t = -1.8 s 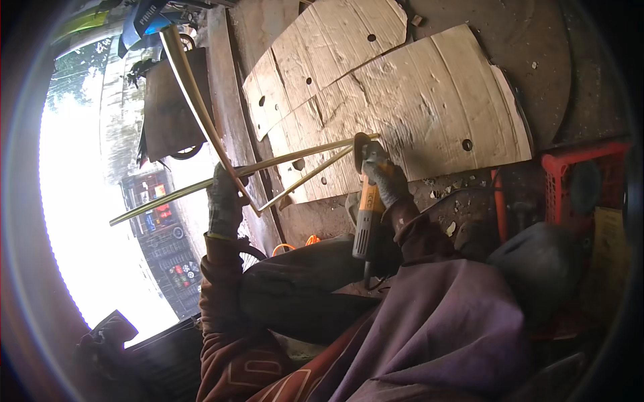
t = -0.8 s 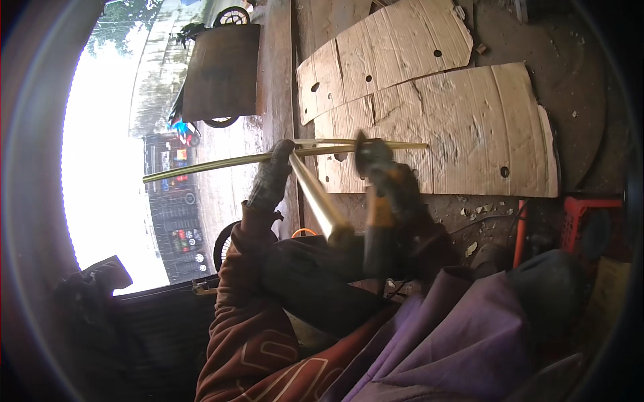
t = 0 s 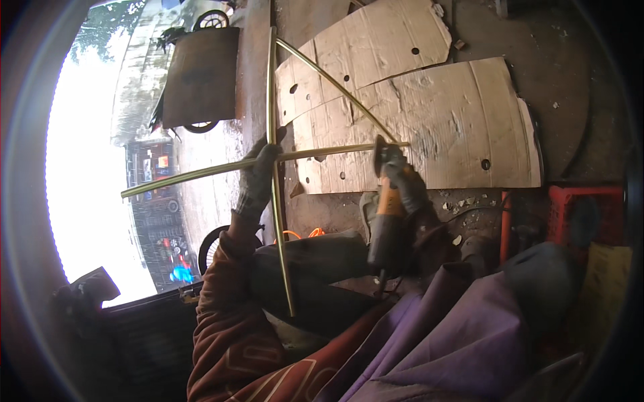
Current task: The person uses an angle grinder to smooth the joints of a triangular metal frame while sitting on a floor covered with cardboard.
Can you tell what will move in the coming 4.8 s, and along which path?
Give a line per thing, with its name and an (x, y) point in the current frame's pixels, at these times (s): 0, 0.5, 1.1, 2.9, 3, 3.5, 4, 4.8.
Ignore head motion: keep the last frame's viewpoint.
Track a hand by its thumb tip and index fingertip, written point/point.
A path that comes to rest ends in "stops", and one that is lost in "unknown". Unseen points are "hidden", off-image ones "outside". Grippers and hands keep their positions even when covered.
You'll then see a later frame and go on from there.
triangular brass-colored tube frame: (287, 155) (295, 159) (292, 153) (289, 158) (289, 153) (290, 163) (290, 171) (290, 164)
yellow and gray angle grinder: (388, 203) (378, 209) (376, 209) (373, 201) (367, 200) (383, 200) (392, 202) (379, 215)
left hand: (271, 146)/(277, 134) (273, 147)/(280, 136) (269, 138)/(282, 133) (258, 142)/(279, 143) (259, 136)/(279, 137) (264, 150)/(284, 152) (265, 161)/(284, 162) (266, 154)/(283, 145)
right hand: (390, 166)/(384, 170) (371, 176)/(375, 176) (369, 176)/(371, 178) (359, 179)/(370, 173) (362, 178)/(376, 172) (381, 173)/(388, 172) (384, 175)/(388, 177) (366, 188)/(372, 186)

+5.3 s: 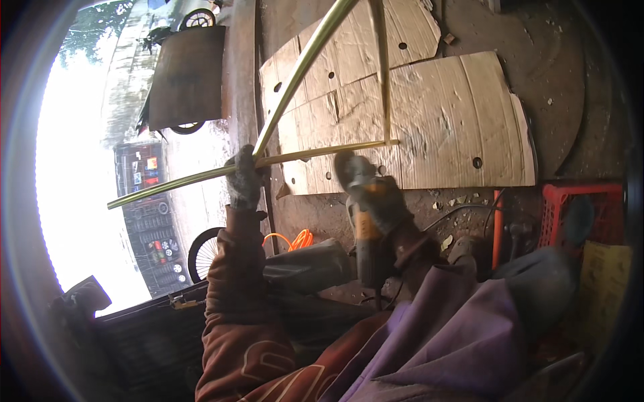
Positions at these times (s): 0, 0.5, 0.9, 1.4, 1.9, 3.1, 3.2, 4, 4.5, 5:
triangular brass-colored tube frame: (277, 159) (284, 162) (282, 160) (297, 106) (329, 122) (257, 296) (248, 263) (157, 232) (173, 216) (246, 306)
yellow and gray angle grinder: (366, 218) (361, 214) (354, 210) (454, 249) (531, 249) (535, 240) (538, 241) (509, 246) (503, 231) (503, 241)
left hand: (243, 146)/(259, 157) (256, 157)/(261, 161) (246, 151)/(262, 160) (254, 117)/(224, 114) (288, 108)/(300, 111) (136, 225)/(190, 267) (136, 227)/(193, 241) (28, 210)/(49, 185) (46, 153)/(100, 150) unknown
right hand: (354, 190)/(363, 180) (350, 183)/(361, 176) (347, 182)/(360, 174) (474, 209)/(474, 196) (590, 231)/(558, 197) (593, 235)/(569, 185) (593, 231)/(568, 186) (544, 217)/(525, 189) (515, 190)/(511, 171) (521, 200)/(518, 184)

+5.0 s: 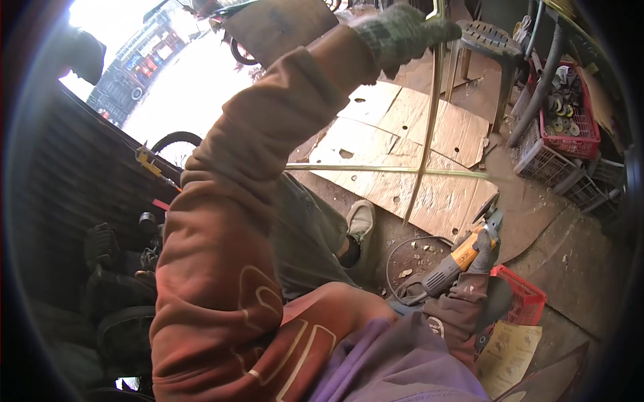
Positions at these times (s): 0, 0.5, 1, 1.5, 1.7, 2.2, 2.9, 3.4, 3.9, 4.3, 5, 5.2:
triangular brass-colored tube frame: (418, 166) (417, 137) (414, 130) (421, 131) (433, 132) (397, 129) (383, 128) (385, 122) (370, 117) (371, 114) (368, 129) (365, 129)
yellow and gray angle grinder: (463, 256) (459, 255) (422, 217) (398, 217) (419, 214) (417, 198) (375, 198) (373, 195) (366, 183) (372, 177) (353, 198) (337, 212)
left hand: (458, 36)/(430, 48) (464, 37)/(435, 47) (458, 40)/(441, 57) (486, 68)/(468, 82) (490, 82)/(467, 83) (432, 26)/(420, 38) (388, 22)/(380, 33) (378, 25)/(369, 34) (338, 34)/(335, 39) (336, 33)/(336, 39) (348, 29)/(345, 36) (348, 29)/(346, 35)
right hand: (484, 232)/(482, 230) (474, 234)/(476, 229) (412, 191)/(426, 183) (377, 205)/(399, 188) (399, 189)/(421, 181) (406, 175)/(419, 170) (363, 183)/(376, 169) (360, 183)/(372, 168) (362, 170)/(365, 161) (360, 174)/(361, 167) (345, 194)/(353, 176) (324, 219)/(335, 191)

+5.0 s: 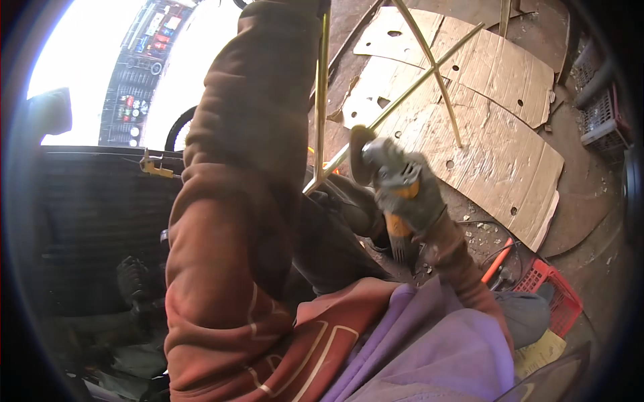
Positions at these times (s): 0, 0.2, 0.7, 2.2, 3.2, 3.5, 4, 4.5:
triangular brass-colored tube frame: (413, 86) (409, 87) (407, 89) (448, 102) (448, 105) (448, 104) (449, 106) (438, 103)
yellow and gray angle grinder: (395, 201) (375, 217) (373, 219) (391, 190) (388, 194) (428, 205) (401, 183) (411, 168)
right hand: (385, 197)/(395, 164) (358, 226)/(370, 188) (363, 221)/(373, 186) (383, 214)/(399, 161) (367, 231)/(394, 176) (415, 239)/(430, 187) (392, 220)/(411, 164) (404, 202)/(422, 152)

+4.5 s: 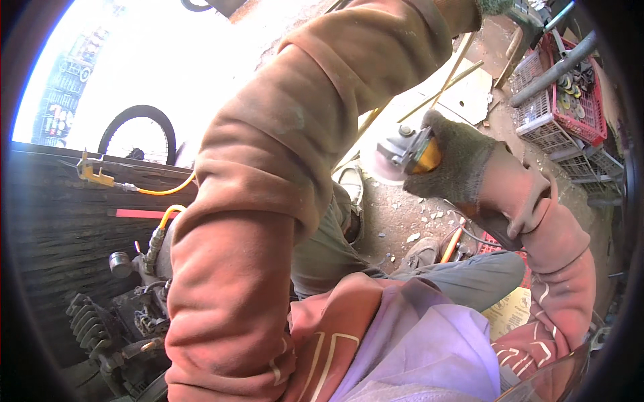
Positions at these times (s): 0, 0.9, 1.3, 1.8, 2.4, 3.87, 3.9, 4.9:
triangular brass-colored tube frame: (423, 105) (432, 110) (428, 109) (429, 106) (414, 101) (382, 90) (383, 91) (362, 97)
yellow and gray angle grinder: (423, 156) (414, 175) (411, 174) (419, 184) (400, 188) (418, 192) (419, 192) (397, 195)
left hand: outside outside outside outside outside outside outside outside/(290, 10)
right hand: (419, 185)/(430, 143) (400, 199)/(419, 151) (398, 196)/(418, 153) (409, 201)/(427, 162) (394, 199)/(410, 162) (397, 200)/(415, 166) (396, 202)/(413, 166) (375, 191)/(378, 173)

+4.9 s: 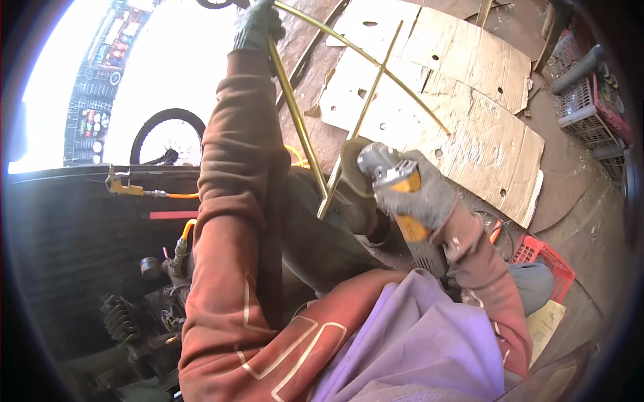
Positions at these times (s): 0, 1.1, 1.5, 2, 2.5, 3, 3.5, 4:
triangular brass-colored tube frame: (367, 90) (373, 69) (411, 67) (400, 78) (409, 77) (486, 106) (497, 109) (491, 112)
yellow and gray angle grinder: (406, 206) (419, 166) (501, 208) (533, 206) (531, 202) (537, 204) (567, 226) (568, 229)
left hand: outside/(269, 11) outside outside (425, 107)/(422, 110) outside/(376, 10) unknown
right hand: (380, 205)/(385, 180) (402, 167)/(403, 137) (497, 184)/(505, 165) (553, 177)/(547, 169) (559, 175)/(545, 167) (565, 182)/(552, 171) (598, 222)/(584, 187) (601, 223)/(583, 188)

